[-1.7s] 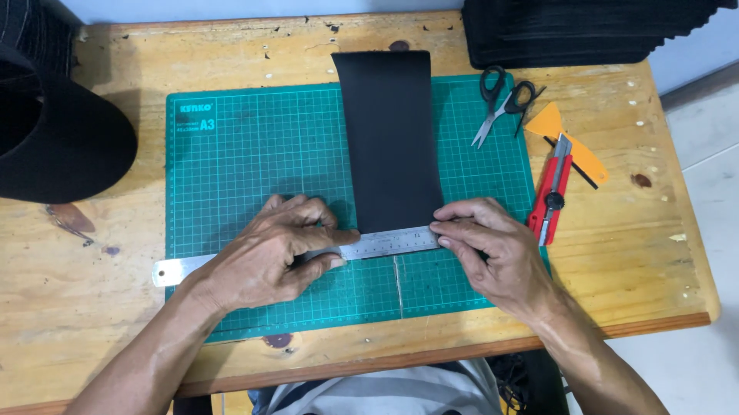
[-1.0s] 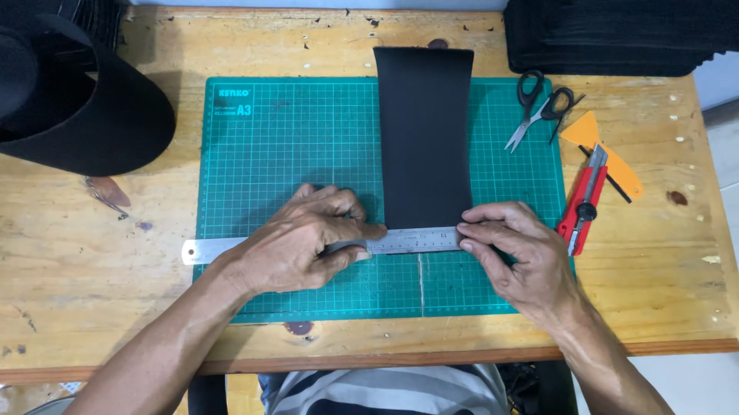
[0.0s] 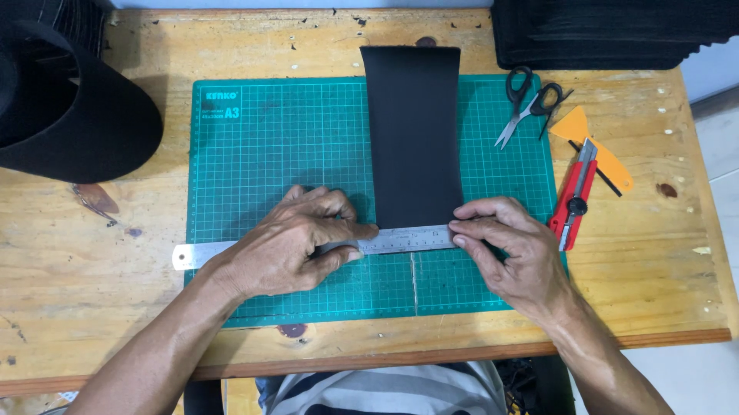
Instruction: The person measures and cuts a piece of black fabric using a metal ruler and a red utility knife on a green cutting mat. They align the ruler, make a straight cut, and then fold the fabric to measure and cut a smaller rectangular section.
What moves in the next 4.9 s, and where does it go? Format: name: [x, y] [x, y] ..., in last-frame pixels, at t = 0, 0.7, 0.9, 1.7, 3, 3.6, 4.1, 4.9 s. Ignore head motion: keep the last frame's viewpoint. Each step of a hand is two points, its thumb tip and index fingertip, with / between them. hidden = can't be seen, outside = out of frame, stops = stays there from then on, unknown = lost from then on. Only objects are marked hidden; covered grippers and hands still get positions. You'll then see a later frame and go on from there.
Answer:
red utility knife: [575, 196] [575, 196] [575, 196] [575, 196] [694, 265] [538, 305] [528, 310] [484, 321]
left hand: [356, 257]/[379, 235] [355, 259]/[376, 236] [360, 253]/[381, 236] [414, 240]/[442, 241] [419, 241]/[445, 241] [421, 240]/[456, 244] [419, 239]/[457, 242] [423, 244]/[455, 242]
right hand: [457, 233]/[449, 223] [455, 234]/[448, 226] [454, 236]/[449, 224] [482, 222]/[481, 210] [704, 253]/[649, 211] [491, 273]/[498, 251] [484, 272]/[485, 257] [460, 284]/[460, 264]

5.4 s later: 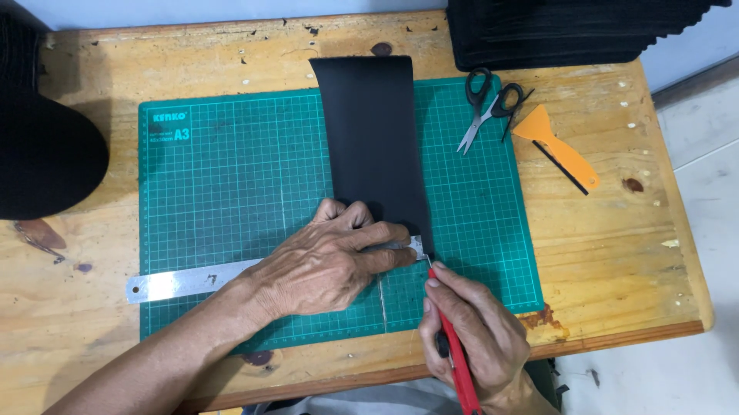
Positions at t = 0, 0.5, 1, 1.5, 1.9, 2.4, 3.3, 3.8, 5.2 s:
metal ruler: [275, 269] [274, 268] [271, 268] [272, 268] [274, 268] [275, 269] [274, 268] [257, 269] [167, 267]
black rectangular fabric piece: [373, 157] [373, 157] [373, 157] [373, 157] [373, 157] [373, 157] [373, 157] [376, 162] [410, 184]
red utility knife: [455, 344] [473, 343] [465, 337] [457, 337] [463, 342] [546, 259] [540, 231] stops
left hand: [387, 258]/[420, 256] [387, 259]/[418, 255] [389, 263]/[417, 255] [390, 262]/[418, 254] [387, 262]/[419, 255] [388, 261]/[422, 254] [389, 261]/[421, 254] [371, 244]/[383, 220] [295, 218]/[308, 221]
right hand: [429, 298]/[428, 283] [439, 298]/[445, 281] [431, 289]/[435, 275] [429, 291]/[428, 277] [437, 296]/[433, 284] [540, 222]/[536, 202] [432, 244]/[431, 246] [435, 251]/[428, 244] [478, 117]/[455, 143]

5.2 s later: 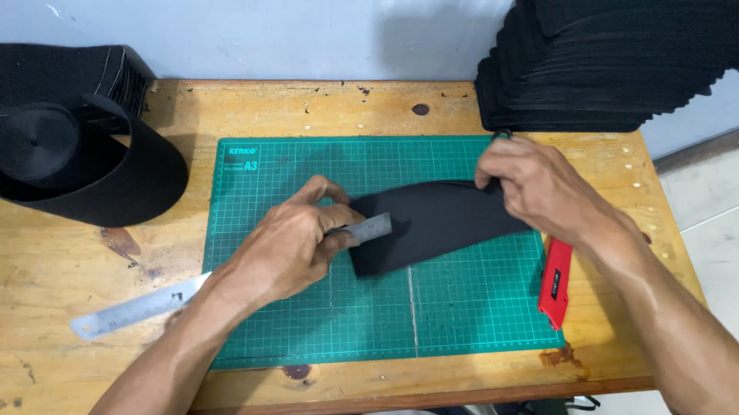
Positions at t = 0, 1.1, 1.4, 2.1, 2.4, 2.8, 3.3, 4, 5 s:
metal ruler: [237, 276] [292, 275] [315, 289] [323, 288] [323, 289] [327, 288] [341, 284] [328, 274] [358, 264]
black rectangular fabric piece: [441, 222] [421, 225] [418, 224] [421, 229] [419, 229] [417, 225] [419, 225] [420, 215] [445, 205]
left hand: [346, 242]/[355, 247] [390, 258]/[394, 255] [398, 267]/[420, 251] [378, 150]/[367, 147] [374, 149]/[372, 145] [367, 149]/[366, 147] [377, 237]/[380, 232] [391, 282]/[395, 254] [414, 268]/[420, 262]
right hand: [503, 170]/[483, 190] [433, 275]/[447, 227] [459, 271]/[448, 240] [439, 279]/[437, 248] [442, 279]/[443, 252] [456, 282]/[448, 254] [460, 292]/[454, 256] [456, 265]/[450, 240] [469, 273]/[471, 241]

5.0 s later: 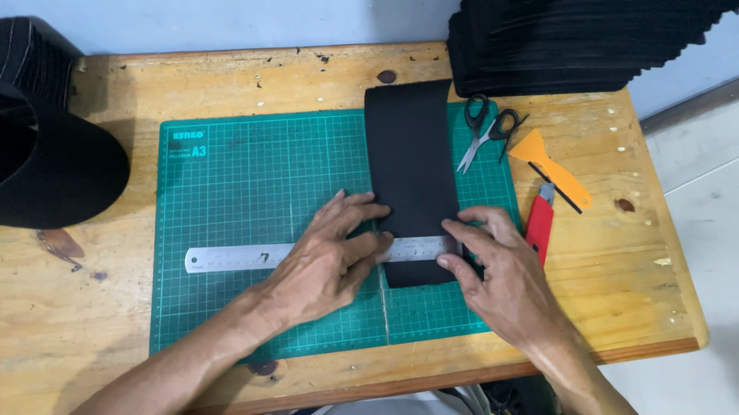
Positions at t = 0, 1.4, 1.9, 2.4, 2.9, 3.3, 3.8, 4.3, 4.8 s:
metal ruler: [322, 254] [333, 282] stops
left hand: [381, 255]/[388, 247] [380, 285]/[404, 262] [378, 286]/[401, 265] [378, 284]/[399, 264] stops
right hand: [442, 255]/[444, 221] [524, 319]/[497, 313] [468, 291]/[479, 289] [497, 286]/[501, 282] [490, 290]/[484, 267] [520, 324]/[491, 306] [525, 383]/[503, 383] [459, 287]/[464, 267] [504, 331]/[501, 349]

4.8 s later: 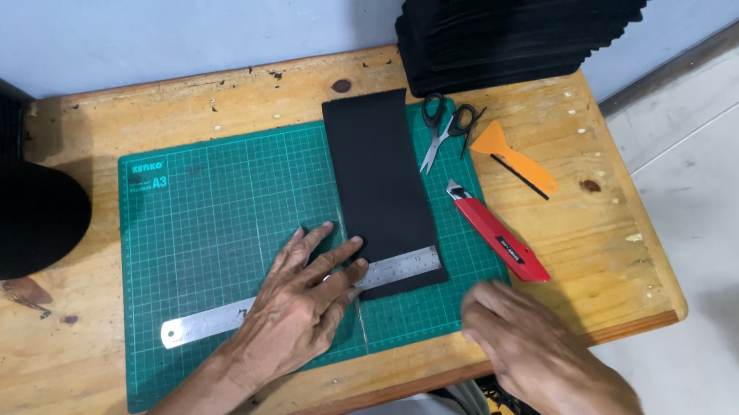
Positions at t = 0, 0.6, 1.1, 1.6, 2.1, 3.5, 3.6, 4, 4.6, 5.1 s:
right hand: [478, 326]/[477, 345] [455, 274]/[444, 256] [454, 266]/[438, 255] [444, 267]/[435, 257] [445, 265]/[439, 254] [446, 269]/[440, 263] [444, 269]/[440, 265] [443, 270]/[442, 265] [446, 270]/[440, 264] [456, 266]/[447, 256]

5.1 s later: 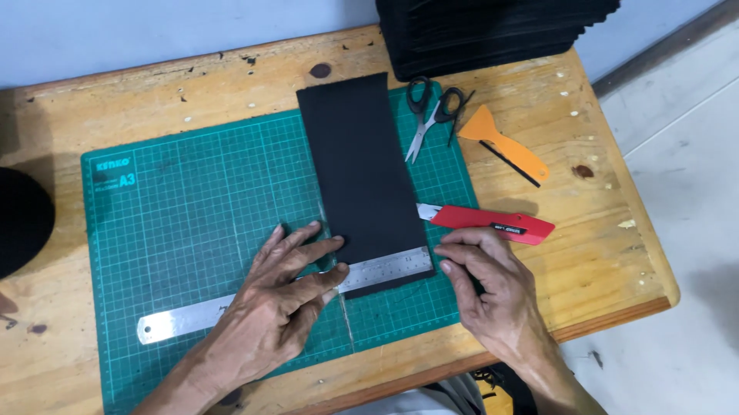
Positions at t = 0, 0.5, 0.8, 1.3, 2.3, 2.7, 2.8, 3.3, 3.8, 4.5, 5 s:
red utility knife: [485, 222] [485, 222] [485, 222] [485, 222] [483, 212] [541, 268] [559, 279] [586, 296] [525, 291] [423, 361] [398, 371]
left hand: [326, 296]/[352, 272] [327, 295]/[353, 270] [327, 295]/[353, 270] [327, 294]/[352, 270] [319, 291]/[359, 278] [321, 292]/[357, 278] [322, 295]/[354, 280] [325, 288]/[351, 288] [320, 287]/[352, 287] [318, 285]/[347, 283] [327, 288]/[347, 277]
right hand: [445, 260]/[436, 249] [442, 266]/[433, 249] [437, 267]/[429, 252] [437, 266]/[427, 255] [468, 218]/[465, 213] [558, 245]/[551, 227] [574, 255]/[558, 221] [596, 331]/[569, 227] [508, 280]/[508, 236] [385, 346]/[393, 315] [365, 346]/[372, 317]

